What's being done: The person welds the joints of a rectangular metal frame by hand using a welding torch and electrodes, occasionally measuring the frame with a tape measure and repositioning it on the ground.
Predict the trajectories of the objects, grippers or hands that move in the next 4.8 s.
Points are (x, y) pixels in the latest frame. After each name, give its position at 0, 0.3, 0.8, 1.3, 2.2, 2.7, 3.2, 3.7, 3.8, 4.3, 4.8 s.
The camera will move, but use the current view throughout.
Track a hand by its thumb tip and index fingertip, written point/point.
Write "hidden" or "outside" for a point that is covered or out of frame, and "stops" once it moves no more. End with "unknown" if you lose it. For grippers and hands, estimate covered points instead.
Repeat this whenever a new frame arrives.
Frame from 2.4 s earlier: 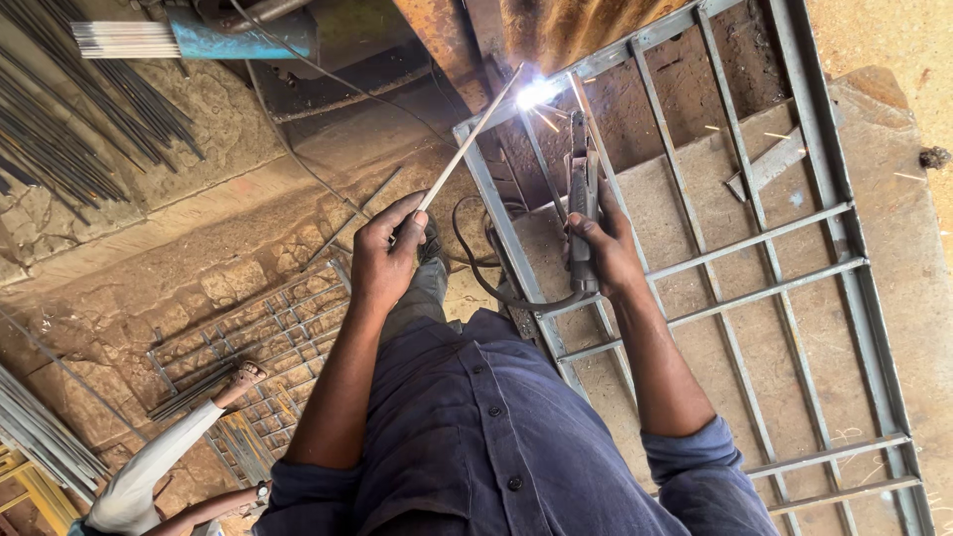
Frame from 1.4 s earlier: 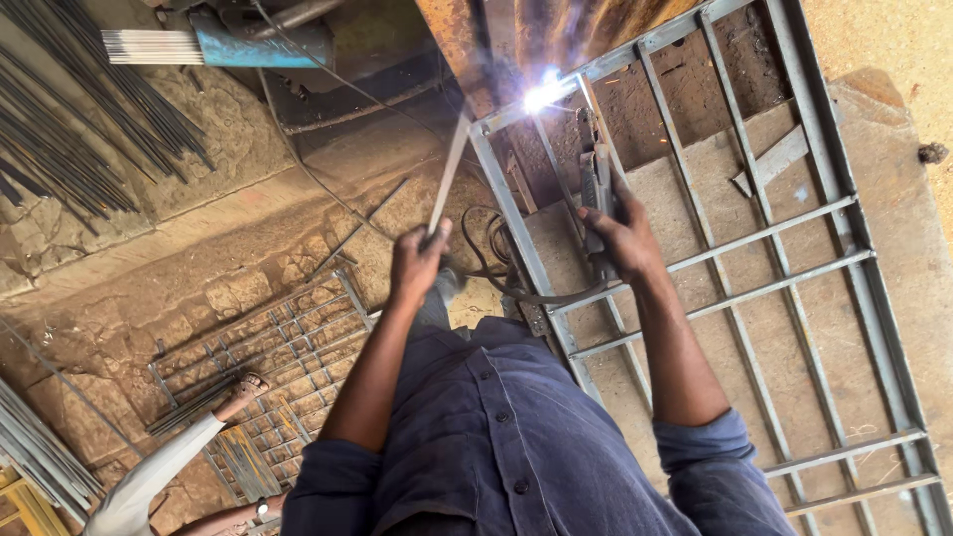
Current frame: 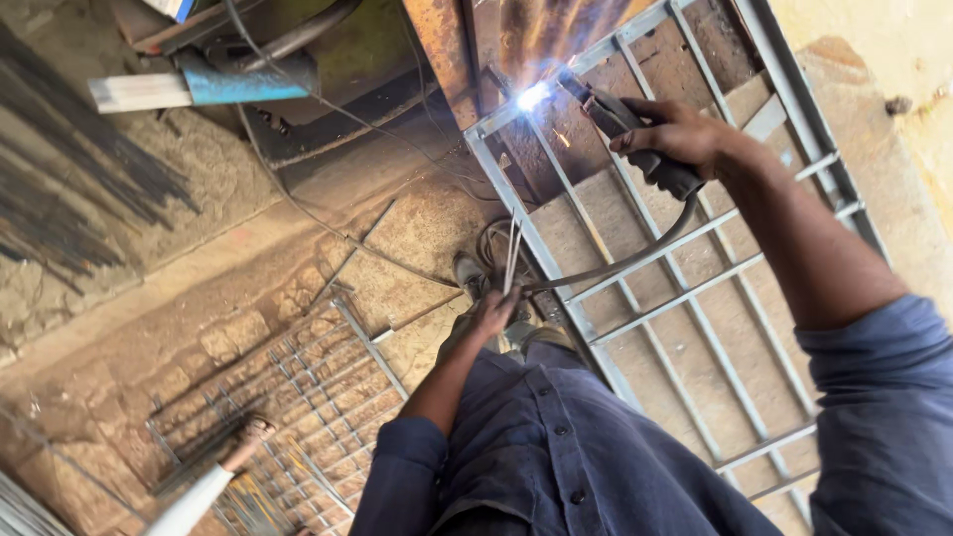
black electrode holder with cable: (633, 134) (628, 134) (617, 139) (614, 135) (625, 128) (632, 128) (628, 115) (632, 109) (633, 108) (629, 102) (631, 99)
thin grey welding electrode: (512, 256) (445, 243) (456, 182) (482, 158) (454, 169) (455, 171) (453, 166) (468, 170) (469, 170) (472, 171) (478, 168)
left hand: (522, 285)/(515, 306) (458, 270)/(457, 283) (462, 230)/(466, 257) (480, 214)/(476, 213) (462, 214)/(461, 227) (464, 214)/(463, 227) (460, 213)/(464, 229) (472, 215)/(470, 226) (473, 215)/(471, 225) stops
right hand: (614, 150)/(611, 109) (622, 156)/(622, 100) (613, 169)/(615, 98) (611, 172)/(622, 99) (613, 155)/(636, 81) (619, 146)/(637, 87) (617, 134)/(633, 86) (620, 121)/(630, 77) (621, 120)/(629, 77) (624, 112)/(625, 75) (623, 114)/(632, 66)

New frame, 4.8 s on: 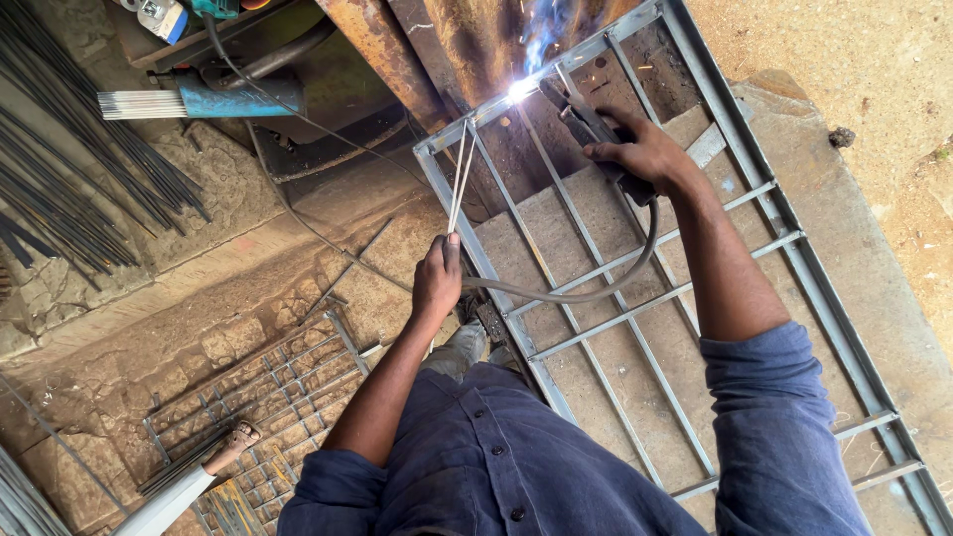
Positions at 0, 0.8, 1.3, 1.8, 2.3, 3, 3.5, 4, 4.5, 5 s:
black electrode holder with cable: (600, 141) (587, 149) (587, 151) (585, 151) (608, 137) (613, 143) (612, 143) (610, 142) (621, 138) (660, 128)
thin grey welding electrode: (457, 194) (459, 195) (461, 192) (464, 192) (458, 197) (460, 199) (459, 194) (458, 195) (463, 200) (480, 187)
left hand: (454, 236)/(454, 247) (455, 236)/(458, 241) (456, 235)/(460, 239) (459, 233)/(462, 238) (455, 235)/(457, 240) (457, 237)/(459, 243) (456, 236)/(456, 242) (454, 237)/(455, 241) (459, 236)/(460, 242) (468, 240)/(476, 238)
right hand: (589, 154)/(604, 111) (574, 175)/(597, 127) (576, 176)/(598, 128) (573, 176)/(595, 132) (591, 162)/(623, 115) (597, 164)/(628, 122) (596, 163)/(629, 119) (598, 157)/(625, 123) (610, 141)/(628, 117) (635, 140)/(649, 134)

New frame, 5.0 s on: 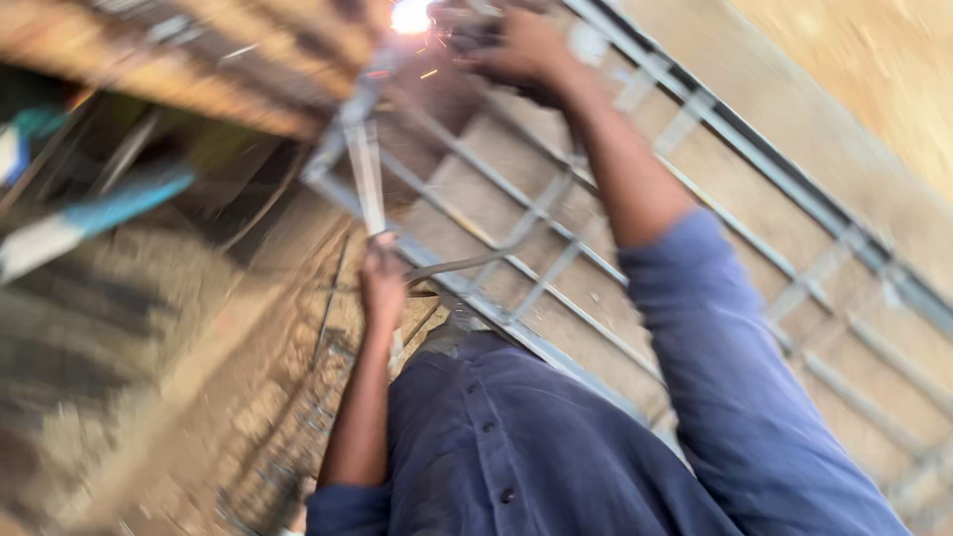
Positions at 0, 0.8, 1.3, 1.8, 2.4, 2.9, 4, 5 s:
black electrode holder with cable: (491, 42) hidden hidden hidden (464, 35) (430, 114) (425, 280) (482, 299)
thin grey welding electrode: (369, 194) (375, 203) (378, 203) (378, 205) (336, 204) (301, 247) (239, 252) (313, 257)
thin grey welding electrode: hidden hidden hidden hidden hidden hidden (287, 259) (321, 262)
left hand: (387, 247)/(396, 240) (379, 234)/(393, 243) (383, 236)/(395, 244) (385, 234)/(397, 242) (344, 240)/(360, 245) (315, 263)/(321, 269) (234, 285)/(239, 277) (293, 271)/(278, 257)
right hand: (474, 68)/(488, 53) (425, 74)/(425, 52) (429, 80)/(424, 61) (413, 61)/(413, 54) (459, 49)/(457, 42) (443, 122)/(382, 113) (423, 300)/(415, 280) (463, 337)/(481, 314)

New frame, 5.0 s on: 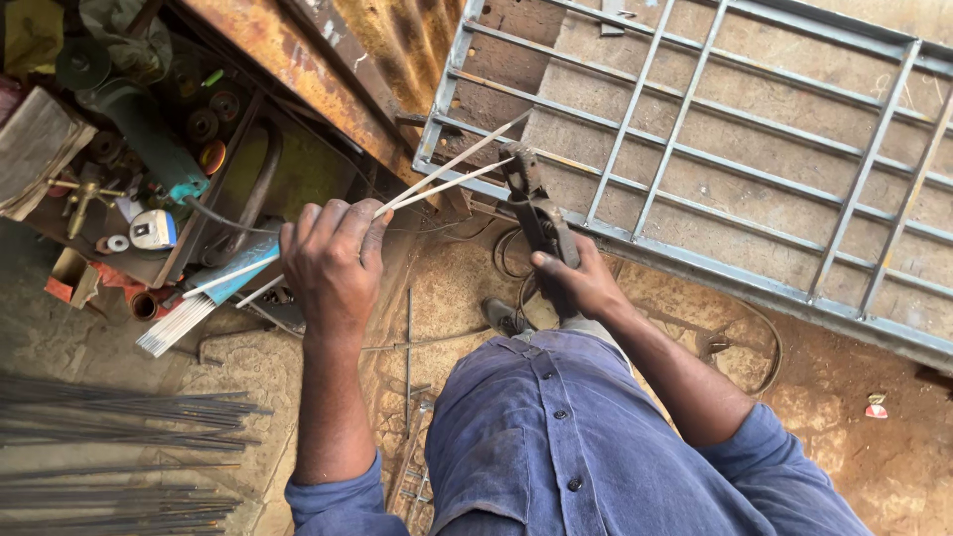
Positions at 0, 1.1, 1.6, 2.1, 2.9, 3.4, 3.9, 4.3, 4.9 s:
black electrode holder with cable: (542, 226) (748, 106) hidden hidden outside outside outside outside outside
thin grey welding electrode: (402, 198) (541, 250) (512, 207) (470, 138) (552, 116) (566, 104) (563, 106) (564, 102) (570, 101)
thin grey welding electrode: (410, 201) hidden hidden hidden outside outside outside outside outside
left hand: (389, 213)/(374, 207) (526, 273)/(527, 293) (519, 239)/(524, 248) (485, 189)/(490, 180) (562, 169)/(553, 182) (571, 159)/(553, 155) (563, 167)/(545, 158) (572, 160)/(551, 154) (577, 158)/(557, 148)
right hand: (537, 257)/(544, 248) (852, 102)/(736, 53) unknown

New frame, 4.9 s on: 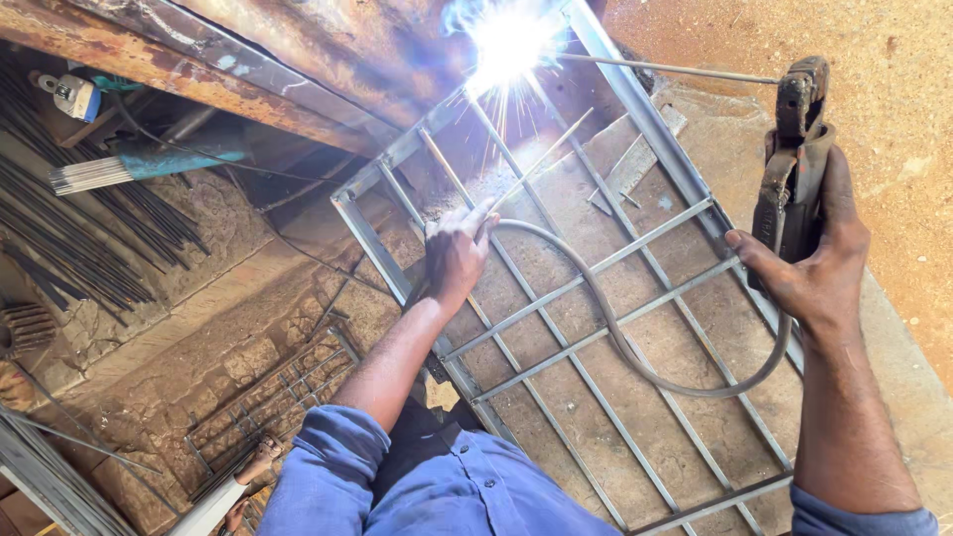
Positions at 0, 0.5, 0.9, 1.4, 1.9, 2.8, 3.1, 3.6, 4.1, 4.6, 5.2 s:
black electrode holder with cable: (794, 179) (792, 182) (788, 181) (787, 180) (788, 173) (894, 72) (911, 58) (893, 70) (864, 115) (855, 133) (804, 270)
thin grey welding electrode: (532, 170) (532, 172) (531, 174) (531, 175) (532, 170) (528, 172) (528, 174) (531, 176) (535, 173) (537, 176) (551, 175)
thin grey welding electrode: (663, 67) (657, 68) (654, 70) (655, 67) (657, 59) (606, 9) (586, 14) (607, 21) (661, 25) (650, 36) (709, 78)
right hand: (729, 240)/(820, 154) (729, 238)/(820, 154) (727, 238)/(816, 155) (726, 236)/(819, 154) (729, 229)/(823, 148) (855, 81)/(873, 20) (849, 56)/(866, 68) (857, 75)/(865, 38) (832, 133)/(861, 60) (809, 161)/(860, 65) unknown

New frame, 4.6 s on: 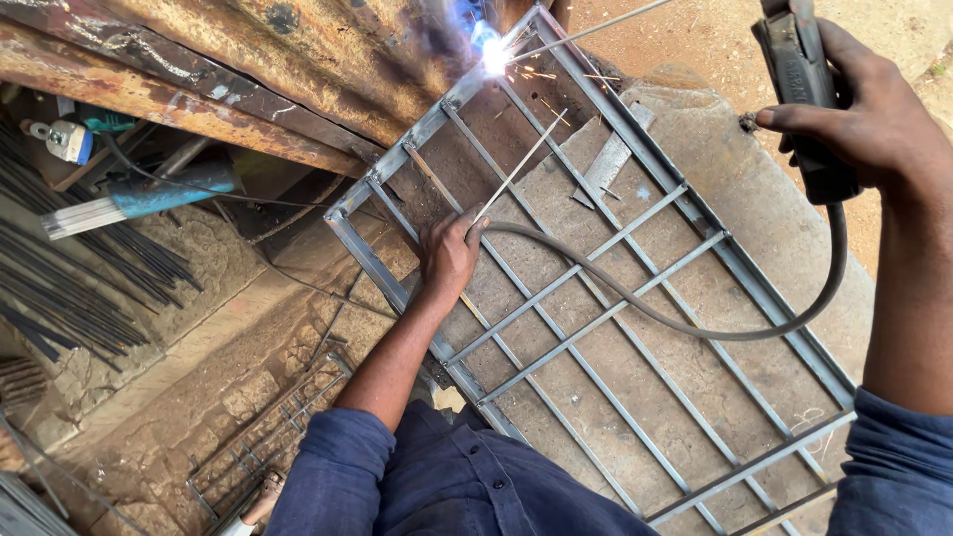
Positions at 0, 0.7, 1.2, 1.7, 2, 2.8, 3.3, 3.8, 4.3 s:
black electrode holder with cable: (804, 89) (779, 224) (756, 345) outside outside outside outside outside outside
thin grey welding electrode: (512, 176) (526, 173) (538, 162) (550, 127) (564, 131) (416, 194) (443, 285) (471, 373) (617, 379)
thin grey welding electrode: (599, 27) (659, 56) (745, 99) outside outside outside hidden hidden hidden
left hand: (483, 221)/(478, 206) (494, 221)/(489, 212) (511, 208)/(501, 202) (521, 176)/(513, 175) (529, 184)/(528, 175) (435, 236)/(432, 239) (413, 315)/(387, 311) (434, 388)/(435, 377) (580, 390)/(570, 376)

